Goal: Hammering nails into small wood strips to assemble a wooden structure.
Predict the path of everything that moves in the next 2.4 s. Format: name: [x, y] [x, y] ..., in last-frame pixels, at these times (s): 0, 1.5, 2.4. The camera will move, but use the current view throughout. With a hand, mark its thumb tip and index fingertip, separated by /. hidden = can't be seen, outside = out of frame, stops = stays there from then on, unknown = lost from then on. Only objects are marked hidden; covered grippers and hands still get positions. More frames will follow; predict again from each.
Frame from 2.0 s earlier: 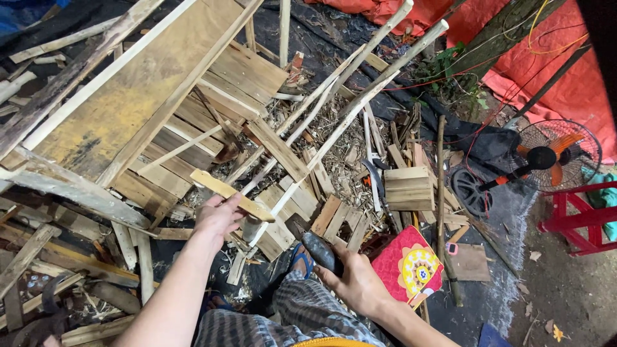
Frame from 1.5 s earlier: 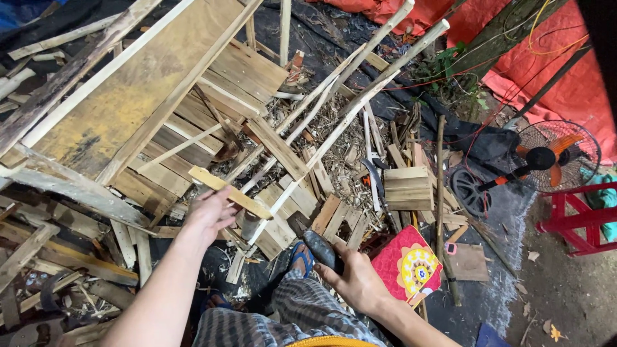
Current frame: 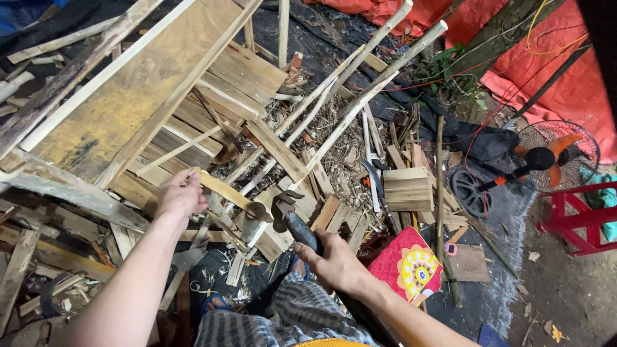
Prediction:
claw hammer with black handle: [320, 254] [317, 240] [318, 252]
left hand: [198, 177]/[196, 168] [204, 174]/[205, 169] [206, 167]/[202, 165]
right hand: [297, 250]/[302, 253] [285, 228]/[295, 224] [284, 231]/[295, 229]

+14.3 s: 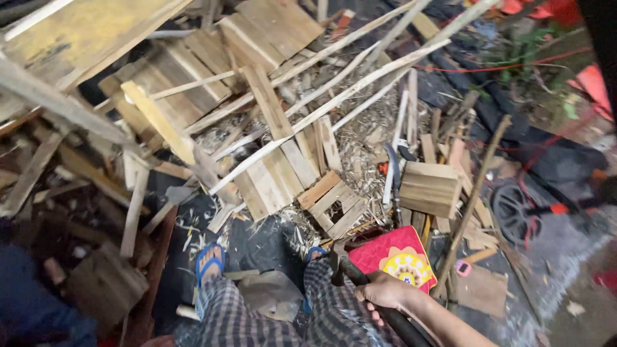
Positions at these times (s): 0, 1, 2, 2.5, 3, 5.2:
claw hammer with black handle: [376, 294] [311, 317] [351, 268] [347, 275] [350, 314] [226, 177]
left hand: [170, 327]/[173, 330] [212, 242]/[216, 241] [306, 176]/[292, 179] unknown
right hand: [361, 300]/[364, 299] [299, 289]/[304, 298] [353, 234]/[353, 237] [345, 245]/[344, 248] [342, 282]/[347, 289] [195, 173]/[210, 165]

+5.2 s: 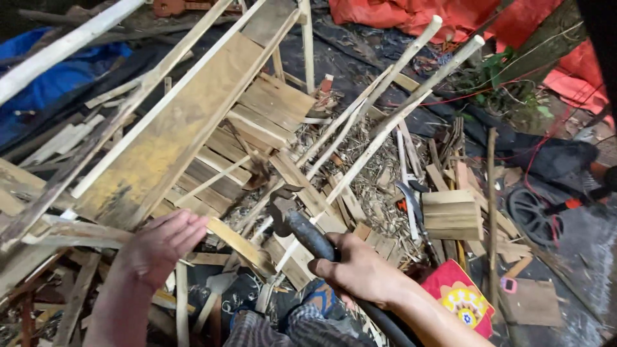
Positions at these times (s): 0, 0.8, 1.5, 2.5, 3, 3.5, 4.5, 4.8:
claw hammer with black handle: [337, 267] [271, 286] [262, 294] [260, 289] [261, 293] [300, 294] [358, 273] [336, 293]
small metal nail: hidden hidden [216, 216] [219, 204] [224, 202] [264, 201] [314, 192] [291, 198]
left hand: [175, 240]/[184, 216] [207, 230]/[213, 220] [219, 223]/[219, 214] [219, 212]/[218, 202] [222, 209]/[222, 200] [260, 206]/[261, 197] [313, 202]/[315, 193] [265, 200]/[264, 192]
right hand: [318, 272]/[318, 260] [242, 275]/[249, 271] [235, 278]/[240, 278] [233, 269]/[240, 271] [238, 272]/[243, 274] [278, 270]/[281, 270] [337, 253]/[335, 252] [314, 273]/[313, 272]

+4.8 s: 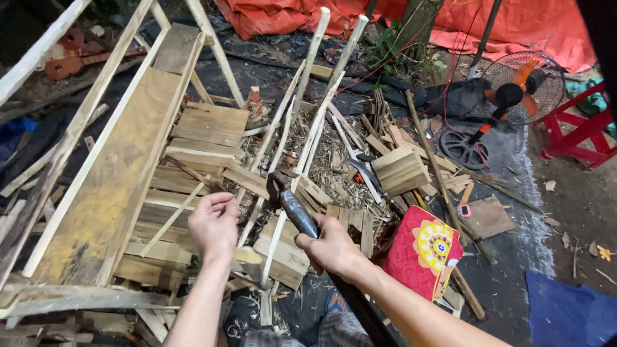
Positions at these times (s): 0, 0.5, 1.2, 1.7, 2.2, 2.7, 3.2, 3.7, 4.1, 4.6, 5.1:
claw hammer with black handle: [326, 253] [288, 288] [272, 305] [274, 302] [283, 300] [265, 301] [249, 299] [251, 288] [250, 279] stops
small metal nail: [259, 192] [227, 214] [180, 244] [179, 248] [186, 247] [192, 249] hidden hidden hidden hidden hidden
left hand: [236, 202]/[232, 195] [208, 234]/[206, 227] [182, 245]/[177, 241] [177, 251]/[171, 246] [184, 251]/[178, 246] [193, 254]/[189, 246] [200, 257]/[197, 248] [204, 252]/[201, 244] [205, 246]/[202, 241] [207, 244]/[202, 239] [202, 242]/[198, 238]
right hand: [301, 243]/[301, 243] [264, 278]/[264, 275] [245, 296]/[246, 294] [247, 296]/[248, 296] [259, 291]/[257, 289] [237, 290]/[238, 289] [220, 292]/[226, 289] [219, 283]/[229, 275] [218, 282]/[230, 270] [216, 281]/[229, 272] [221, 273]/[231, 270]

